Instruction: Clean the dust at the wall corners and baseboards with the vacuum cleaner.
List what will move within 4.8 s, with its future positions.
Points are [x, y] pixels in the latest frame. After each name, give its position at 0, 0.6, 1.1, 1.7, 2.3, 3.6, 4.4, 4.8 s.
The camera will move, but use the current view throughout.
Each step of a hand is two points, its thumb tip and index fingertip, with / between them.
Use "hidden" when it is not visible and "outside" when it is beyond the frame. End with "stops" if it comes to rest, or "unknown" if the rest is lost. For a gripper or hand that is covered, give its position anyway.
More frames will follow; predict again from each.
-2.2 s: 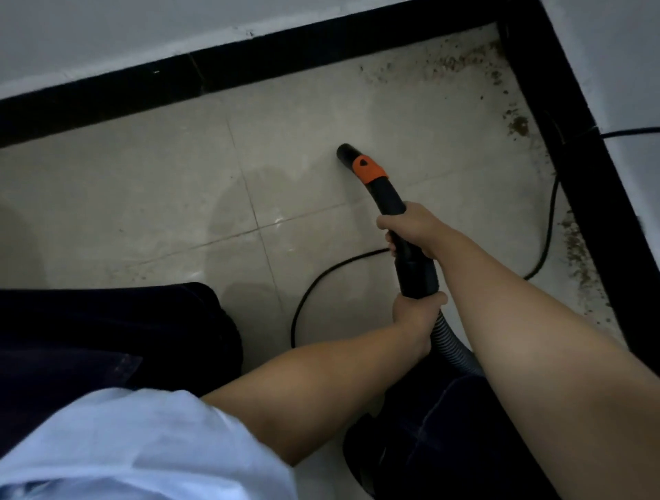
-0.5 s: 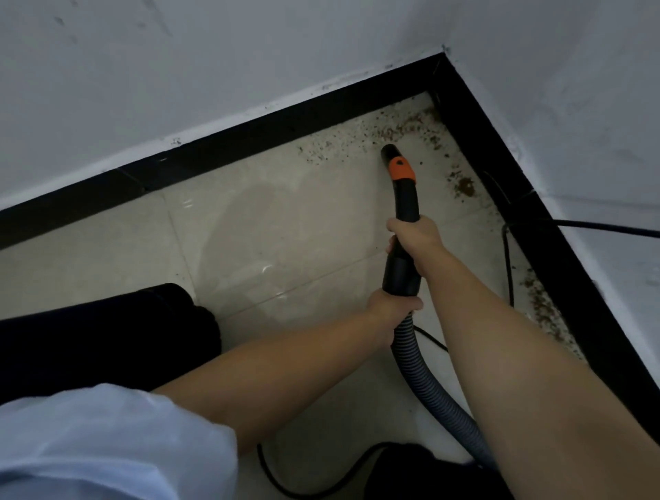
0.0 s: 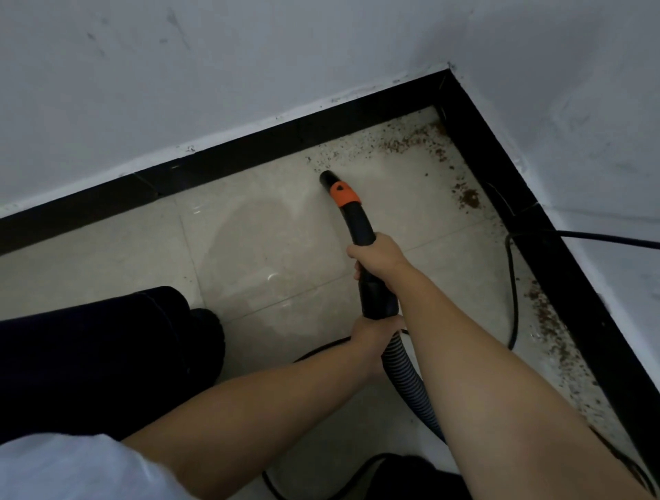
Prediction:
black vacuum hose with orange-collared nozzle: [377, 296] [400, 275] [384, 283] [392, 267] [388, 264] [383, 241] [356, 253] [392, 271]
right hand: [350, 254]/[355, 250] [383, 229]/[391, 228] [357, 243]/[361, 238] [374, 223]/[380, 221] [362, 223]/[366, 217] [360, 200]/[368, 197] [325, 215]/[331, 208] [373, 226]/[380, 223]

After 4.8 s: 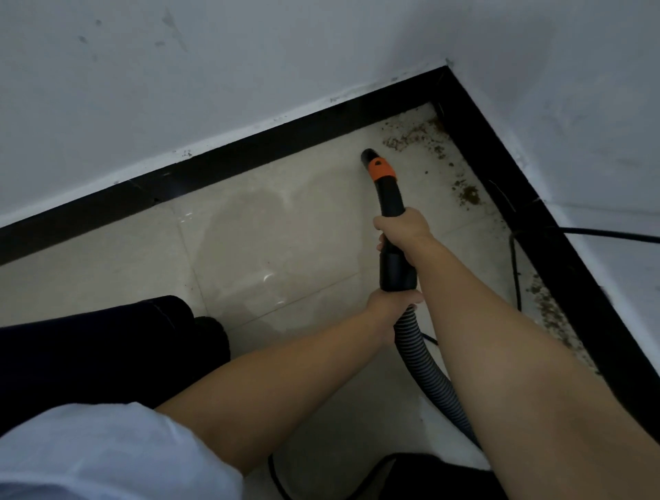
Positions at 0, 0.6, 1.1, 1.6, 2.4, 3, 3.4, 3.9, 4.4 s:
black vacuum hose with orange-collared nozzle: [397, 271] [427, 266] [404, 257] [417, 254] [426, 255] [403, 238] [416, 243] [393, 233] [420, 237]
left hand: [427, 302]/[419, 299] [448, 300]/[440, 295] [427, 290]/[419, 286] [449, 285]/[435, 282] [444, 289]/[438, 283] [422, 269]/[418, 265] [432, 274]/[429, 269] [410, 261]/[406, 257] [435, 266]/[430, 260]
right hand: [376, 226]/[383, 223] [420, 219]/[427, 216] [393, 209]/[398, 206] [410, 207]/[416, 204] [426, 206]/[435, 206] [393, 192]/[399, 189] [415, 195]/[421, 194] [386, 186]/[392, 183] [421, 189]/[428, 189]

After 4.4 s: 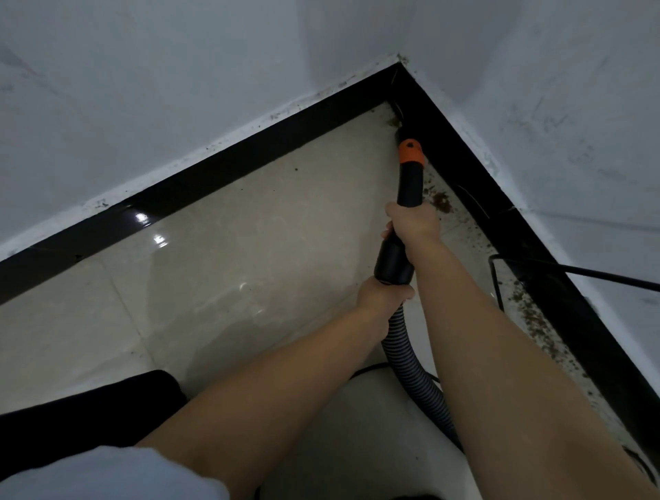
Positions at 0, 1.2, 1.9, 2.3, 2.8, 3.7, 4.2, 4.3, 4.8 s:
black vacuum hose with orange-collared nozzle: [394, 264] [392, 235] [402, 257] [398, 278] [342, 290] [405, 342] [355, 326] [355, 332] [347, 345]
left hand: [413, 296]/[407, 290] [413, 267]/[406, 262] [439, 284]/[430, 283] [441, 304]/[431, 303] [386, 312]/[375, 316] [424, 390]/[417, 383] [362, 377]/[361, 368] [360, 382]/[358, 371] [339, 390]/[340, 384]
right hand: [389, 210]/[396, 208] [379, 185]/[387, 183] [363, 218]/[366, 211] [345, 245]/[350, 236] [293, 259]/[298, 248] [390, 281]/[395, 282] [362, 265]/[369, 267] [370, 271]/[378, 272] [383, 292]/[389, 295]

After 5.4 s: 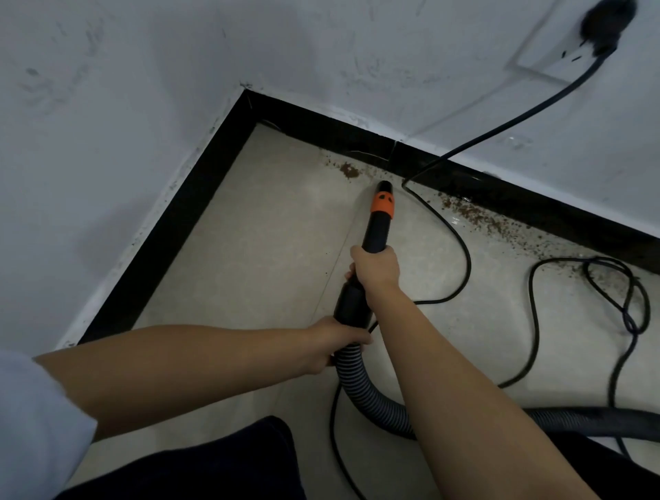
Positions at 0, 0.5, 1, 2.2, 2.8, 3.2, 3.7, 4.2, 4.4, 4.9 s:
black vacuum hose with orange-collared nozzle: [353, 306] [334, 300] [364, 305] [344, 297] [332, 286] [312, 268] [327, 271] [358, 286] [369, 292] [384, 318]
left hand: [369, 344]/[364, 337] [356, 336]/[355, 333] [379, 339]/[376, 332] [359, 332]/[356, 326] [351, 318]/[347, 313] [336, 294]/[332, 292] [345, 303]/[340, 299] [368, 323]/[364, 317] [379, 329]/[376, 324] [402, 353]/[392, 351]
right hand: [353, 252]/[361, 249] [323, 246]/[333, 242] [369, 251]/[377, 250] [344, 243]/[352, 241] [324, 233]/[333, 230] [296, 219]/[305, 215] [322, 218]/[330, 217] [364, 235]/[373, 234] [379, 239]/[387, 240] [383, 261]/[390, 260]

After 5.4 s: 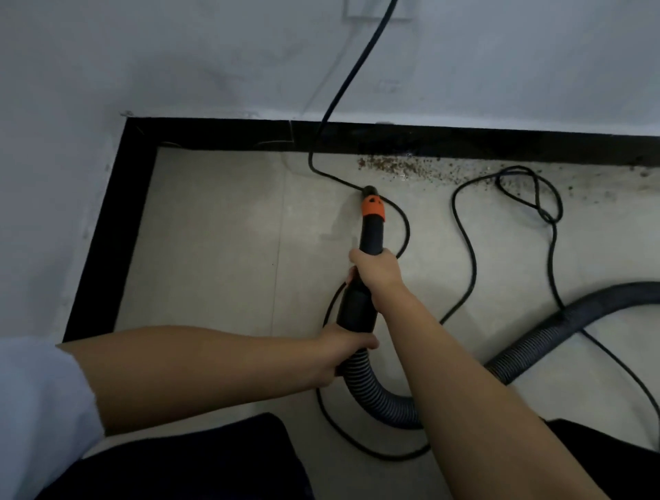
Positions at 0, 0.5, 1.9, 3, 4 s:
black vacuum hose with orange-collared nozzle: [357, 309] [476, 346] outside [554, 336] [504, 331]
black power cord: [472, 256] [472, 256] [534, 181] [400, 297] [270, 329]
left hand: [378, 343]/[367, 336] [514, 396]/[502, 390] [527, 210]/[527, 203] [420, 301]/[421, 295] [270, 306]/[262, 299]
right hand: [350, 258]/[358, 256] [434, 266]/[448, 270] outside [529, 276]/[538, 275] [475, 278]/[483, 272]

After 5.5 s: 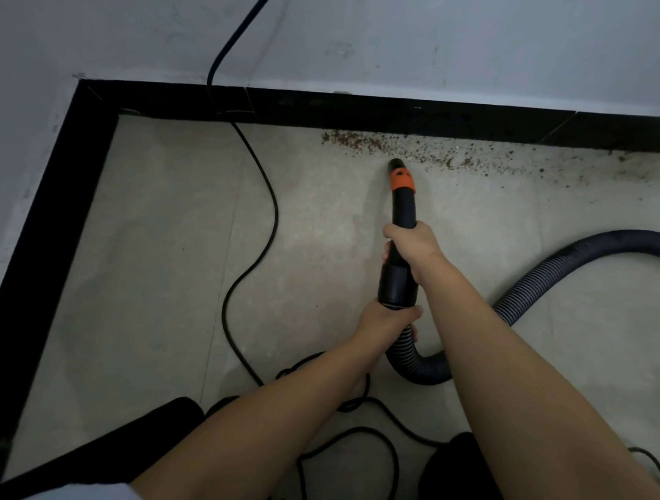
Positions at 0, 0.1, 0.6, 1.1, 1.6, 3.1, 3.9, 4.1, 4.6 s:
black vacuum hose with orange-collared nozzle: [398, 285] [406, 283] [384, 272] [392, 269] [346, 260] [331, 249] [350, 246] [365, 246] [398, 241]
left hand: [419, 310]/[413, 311] [427, 309]/[420, 309] [410, 296]/[403, 294] [414, 294]/[406, 293] [371, 279]/[367, 279] [357, 267]/[353, 271] [374, 270]/[368, 271] [387, 273]/[381, 273] [418, 269]/[410, 270]
right hand: [384, 235]/[392, 233] [394, 231]/[402, 229] [363, 223]/[370, 220] [376, 220]/[384, 218] [323, 214]/[329, 210] [307, 203]/[313, 199] [338, 196]/[345, 195] [355, 199]/[362, 196] [388, 195]/[396, 194]

